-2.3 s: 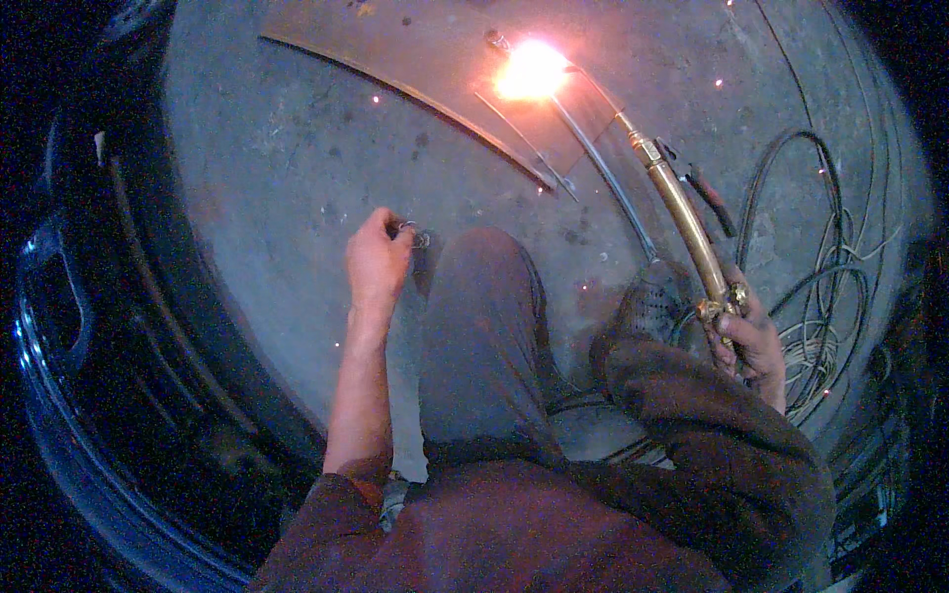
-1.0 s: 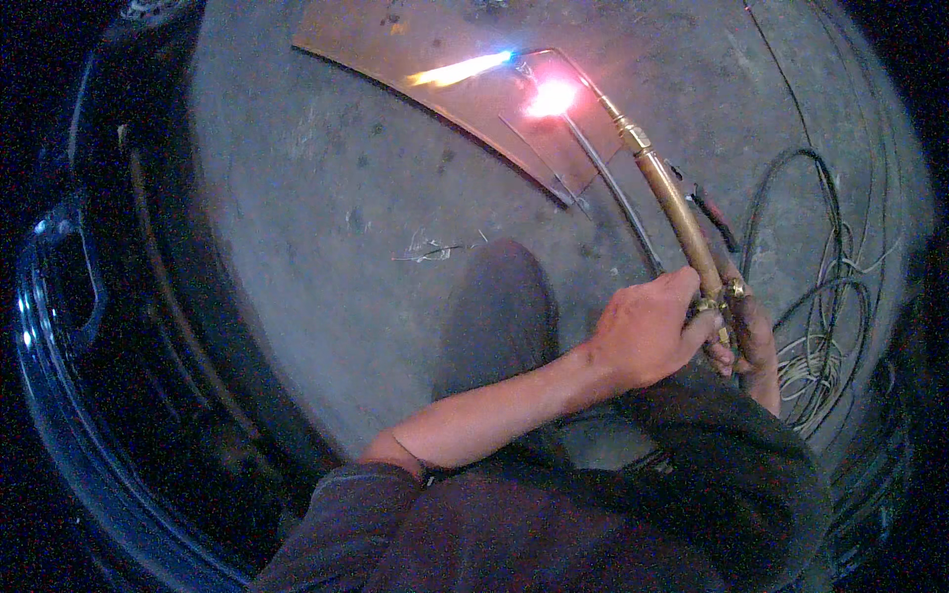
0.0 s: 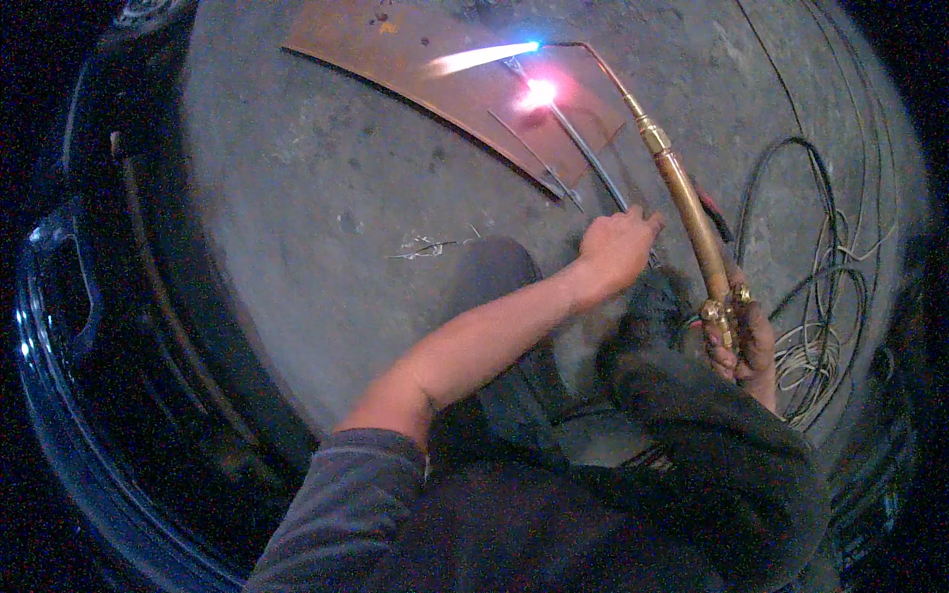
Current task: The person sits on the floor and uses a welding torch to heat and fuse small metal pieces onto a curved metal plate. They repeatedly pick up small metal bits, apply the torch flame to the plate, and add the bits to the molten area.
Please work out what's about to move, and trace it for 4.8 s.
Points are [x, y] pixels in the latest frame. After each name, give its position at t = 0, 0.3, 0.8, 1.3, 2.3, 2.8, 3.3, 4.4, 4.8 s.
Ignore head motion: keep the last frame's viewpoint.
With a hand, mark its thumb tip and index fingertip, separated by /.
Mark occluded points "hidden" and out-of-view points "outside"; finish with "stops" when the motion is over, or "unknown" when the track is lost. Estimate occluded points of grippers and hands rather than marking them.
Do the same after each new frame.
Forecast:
long steel rod with eyelet ends: [596, 168] [597, 164] [598, 157] [607, 139] stops
left hand: [639, 239]/[647, 224] [634, 235]/[643, 222] [629, 230]/[641, 215] [676, 174]/[671, 182] [677, 175]/[671, 177] stops

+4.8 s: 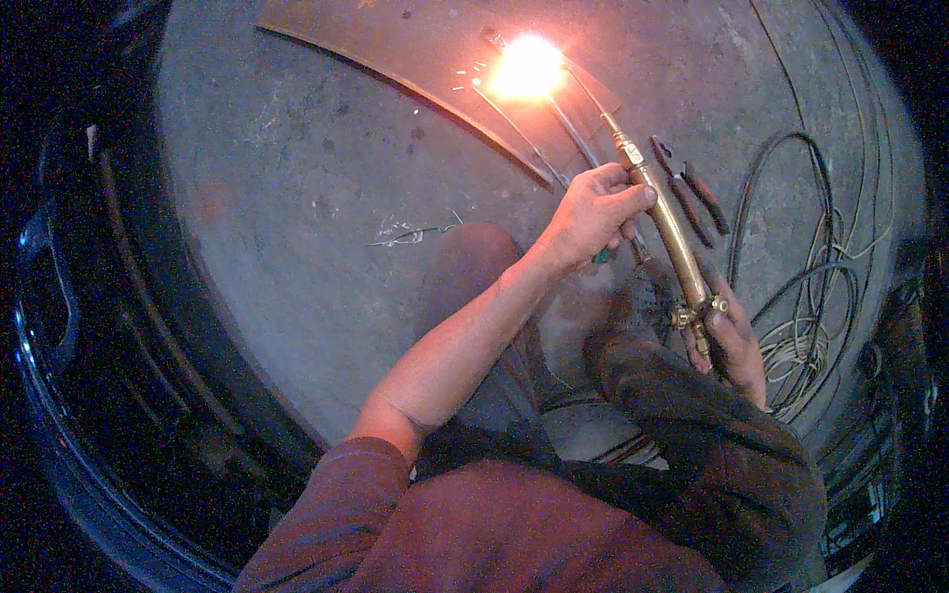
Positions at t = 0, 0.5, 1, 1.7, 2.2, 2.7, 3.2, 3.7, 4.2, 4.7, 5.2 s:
long steel rod with eyelet ends: [589, 157] [584, 155] [576, 155] [577, 156] [569, 159] [570, 156] stops
left hand: [652, 189]/[652, 186] [618, 191]/[597, 202] [615, 192]/[597, 190] [605, 189]/[593, 190] [596, 195]/[584, 198] stops
right hand: [715, 310]/[698, 266] [719, 318]/[693, 266] [714, 316]/[696, 265] [736, 303]/[703, 258] [726, 297]/[697, 261] stops

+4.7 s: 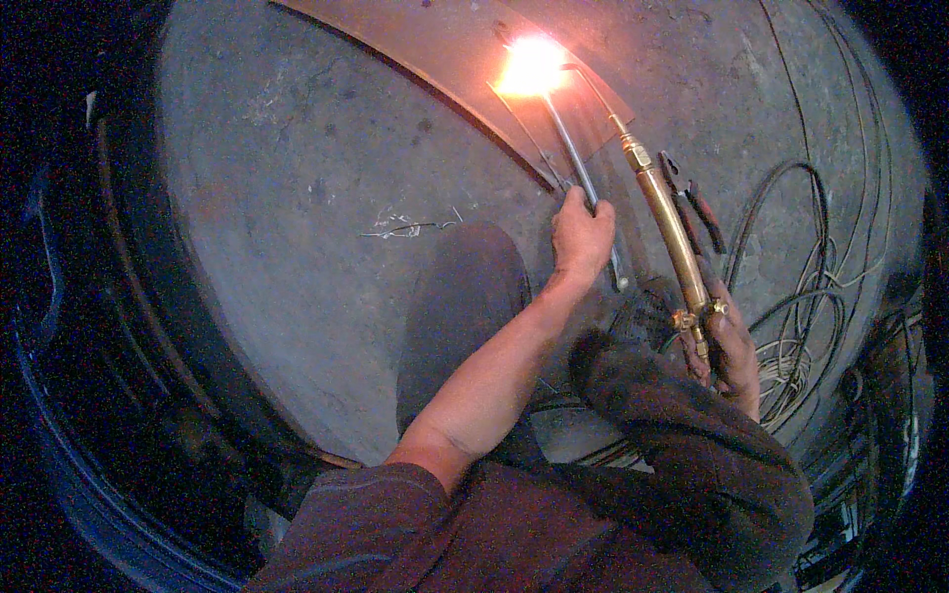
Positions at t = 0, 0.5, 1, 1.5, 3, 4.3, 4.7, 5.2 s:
long steel rod with eyelet ends: [578, 163] [579, 162] [579, 162] [580, 162] [581, 160] [569, 157] [565, 168] [538, 165]
left hand: [602, 203]/[590, 206] [604, 202]/[590, 207] [604, 201]/[590, 206] [604, 201]/[590, 207] [607, 201]/[591, 205] [595, 198]/[571, 196] [599, 214]/[579, 221] [576, 205]/[563, 213]
right hand: [720, 311]/[697, 272] [721, 311]/[697, 271] [722, 310]/[697, 267] [718, 310]/[696, 267] [721, 309]/[693, 267] [713, 318]/[702, 269] [709, 323]/[702, 272] [700, 332]/[698, 277]

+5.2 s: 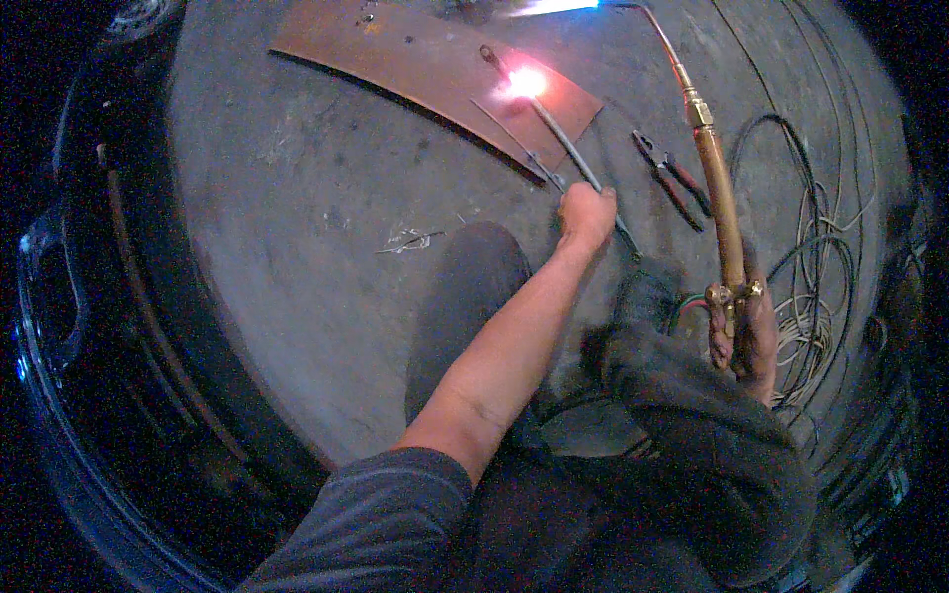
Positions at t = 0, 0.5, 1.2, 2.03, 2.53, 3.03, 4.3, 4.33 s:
brass welding torch: [716, 169] [695, 162] [716, 167] [680, 189] [672, 191] stops
long steel rod with eyelet ends: [574, 154] [595, 164] stops
thin filler wire: [412, 240] [412, 240] [444, 169] [542, 2] [549, 42] stops
left hand: [610, 193]/[596, 204] [607, 212]/[586, 209] [441, 211]/[440, 199] outside [551, 14]/[543, 12] stops
right hand: [755, 284]/[737, 246] [751, 275]/[733, 252] [746, 279]/[729, 252] [752, 279]/[717, 262] [733, 293]/[711, 252] stops

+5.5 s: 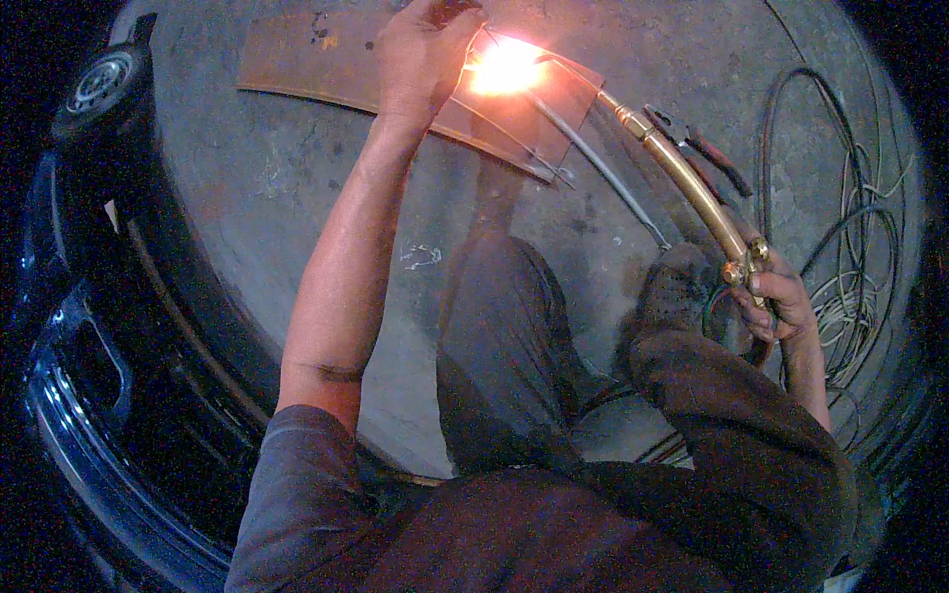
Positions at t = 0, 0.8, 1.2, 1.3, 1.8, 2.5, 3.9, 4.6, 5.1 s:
long steel rod with eyelet ends: [592, 154] [592, 154] [592, 154] [592, 154] [592, 154] [592, 154] [518, 129] [542, 119] [554, 112]
thin filler wire: [491, 36] [494, 33] [493, 33] [490, 32] [438, 118] [377, 251] [380, 222] stops
left hand: [477, 12]/[476, 13] [479, 14]/[478, 12] [479, 14]/[476, 12] [479, 13]/[475, 10] [445, 10]/[444, 5] [380, 228]/[371, 222] [590, 202]/[587, 200] [595, 186]/[593, 185] [600, 181]/[595, 180]
right hand: [755, 280]/[733, 225] [756, 279]/[732, 227] [756, 278]/[733, 228] [755, 278]/[734, 230] [755, 276]/[730, 229] [758, 278]/[728, 239] [725, 302]/[712, 245] [721, 296]/[709, 238] [720, 284]/[709, 233]

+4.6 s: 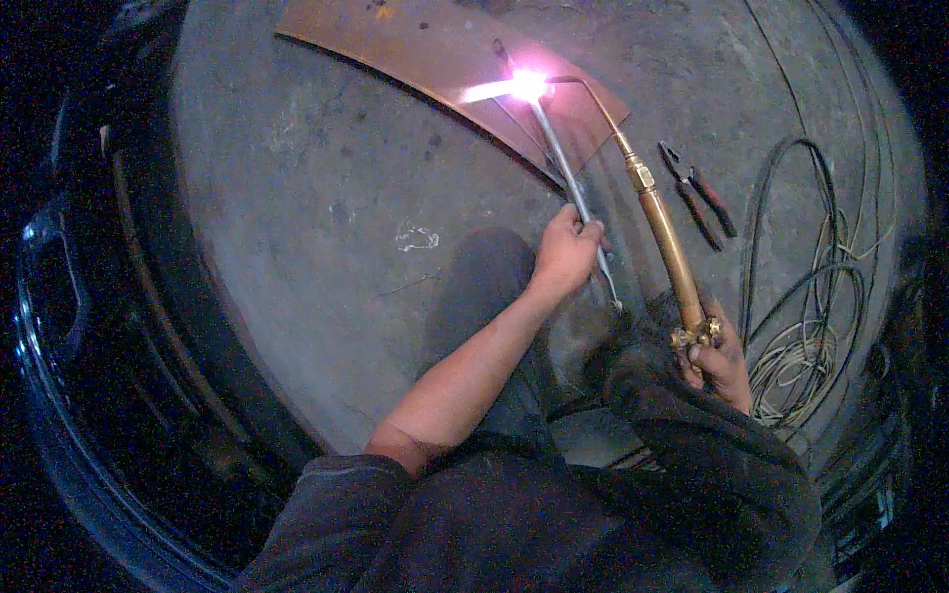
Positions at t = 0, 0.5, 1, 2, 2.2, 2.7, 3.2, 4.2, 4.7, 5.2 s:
right hand: [694, 351]/[694, 293] [695, 339]/[695, 287] stops

